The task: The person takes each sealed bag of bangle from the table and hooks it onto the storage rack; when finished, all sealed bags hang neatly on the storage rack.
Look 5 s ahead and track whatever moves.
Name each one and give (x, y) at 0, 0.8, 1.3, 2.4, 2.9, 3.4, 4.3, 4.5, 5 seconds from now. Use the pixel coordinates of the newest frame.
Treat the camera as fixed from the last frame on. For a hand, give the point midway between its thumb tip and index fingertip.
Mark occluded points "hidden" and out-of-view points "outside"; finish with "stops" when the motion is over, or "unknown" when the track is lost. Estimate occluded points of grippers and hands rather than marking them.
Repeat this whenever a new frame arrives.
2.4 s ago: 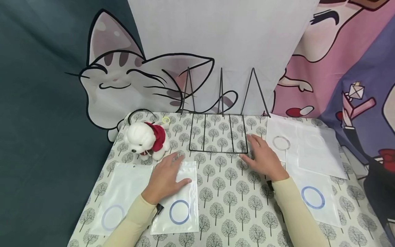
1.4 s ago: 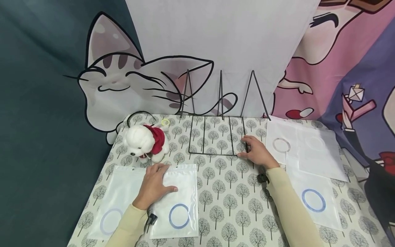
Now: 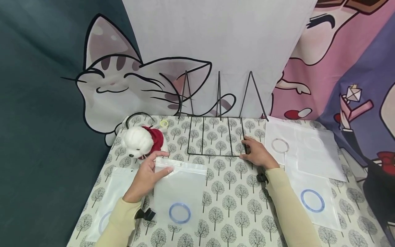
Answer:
sealed bag with blue bangle: (179, 196) (177, 153) (181, 138) (187, 105) (186, 101) stops
sealed bag with lavender bangle: (114, 198) (114, 198) (114, 198) (114, 198) (114, 198) (114, 198) (114, 198) (114, 198) (125, 205)
left hand: (170, 163) (163, 133) (165, 121) (175, 90) (171, 84) (162, 100) (115, 159) (115, 167) (117, 173)

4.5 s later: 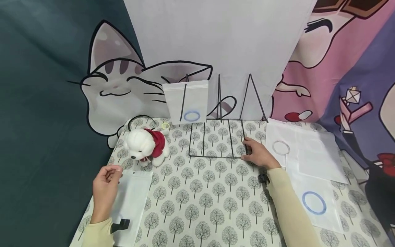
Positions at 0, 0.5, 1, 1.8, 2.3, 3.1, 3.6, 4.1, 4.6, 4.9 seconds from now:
sealed bag with lavender bangle: (127, 205) (127, 205) (127, 206) (139, 207) (161, 189) (178, 147) (182, 137) (183, 131) (185, 120) (186, 113)
left hand: (118, 168) (119, 174) (121, 178) (128, 182) (137, 176) (159, 136) (163, 122) (162, 115) (165, 105) (167, 98)

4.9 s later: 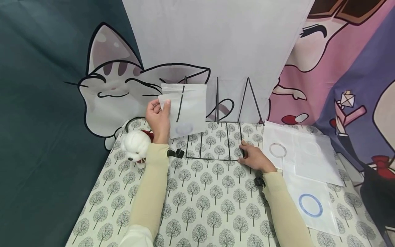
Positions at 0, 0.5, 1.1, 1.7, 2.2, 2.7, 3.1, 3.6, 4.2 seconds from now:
sealed bag with white bangle: (317, 159) (317, 159) (317, 159) (317, 159) (317, 159) (317, 159) (317, 159) (308, 157) (301, 163)
left hand: (165, 100) (163, 100) (183, 129) (195, 149) stops
right hand: (239, 153) (239, 153) (239, 152) (239, 152) (243, 149) (279, 139) (304, 133) (314, 142) (314, 146)

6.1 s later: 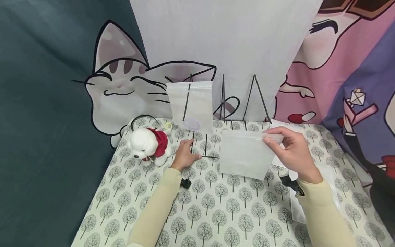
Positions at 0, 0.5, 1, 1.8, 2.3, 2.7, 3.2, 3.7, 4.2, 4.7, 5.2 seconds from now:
sealed bag with white bangle: (247, 154) (227, 142) (221, 138) (223, 128) (222, 118) (223, 111) (222, 104) stops
sealed bag with pinkish-brown bangle: (289, 128) (289, 128) (289, 128) (289, 128) (289, 128) (289, 128) (289, 128) (289, 128) (289, 128) (285, 146) (285, 147)
right hand: (266, 138) (243, 129) (235, 123) (236, 112) (234, 100) (235, 92) (237, 89) (249, 103) (278, 114) (293, 129) (291, 133)

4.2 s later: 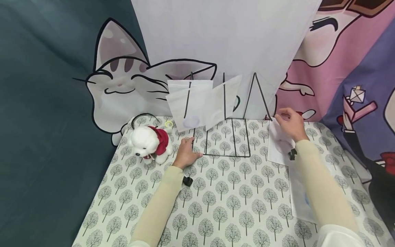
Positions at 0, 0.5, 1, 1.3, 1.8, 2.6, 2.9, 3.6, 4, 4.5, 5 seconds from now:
sealed bag with pinkish-brown bangle: (282, 144) (285, 143) (285, 144) (285, 144) (283, 142) (276, 145) (275, 145) (274, 145) (271, 146) (263, 150) (243, 146)
right hand: (278, 112) (293, 127) (291, 131) (291, 128) (295, 122) (285, 124) (281, 128) (281, 128) (284, 131) (281, 135) (259, 133)

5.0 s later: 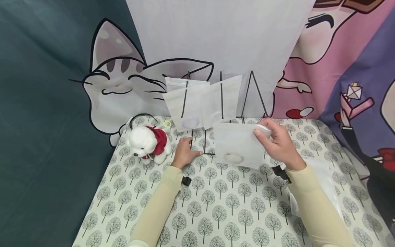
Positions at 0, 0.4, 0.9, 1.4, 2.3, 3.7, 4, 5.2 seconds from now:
sealed bag with pinkish-brown bangle: (239, 145) (223, 138) (221, 132) (219, 118) (218, 112) stops
sealed bag with bright blue bangle: (323, 184) (323, 184) (323, 184) (323, 184) (323, 184) (323, 184) (323, 184) (306, 198)
right hand: (256, 131) (240, 125) (235, 116) (233, 103) (238, 97) (295, 149) (309, 163) (311, 175)

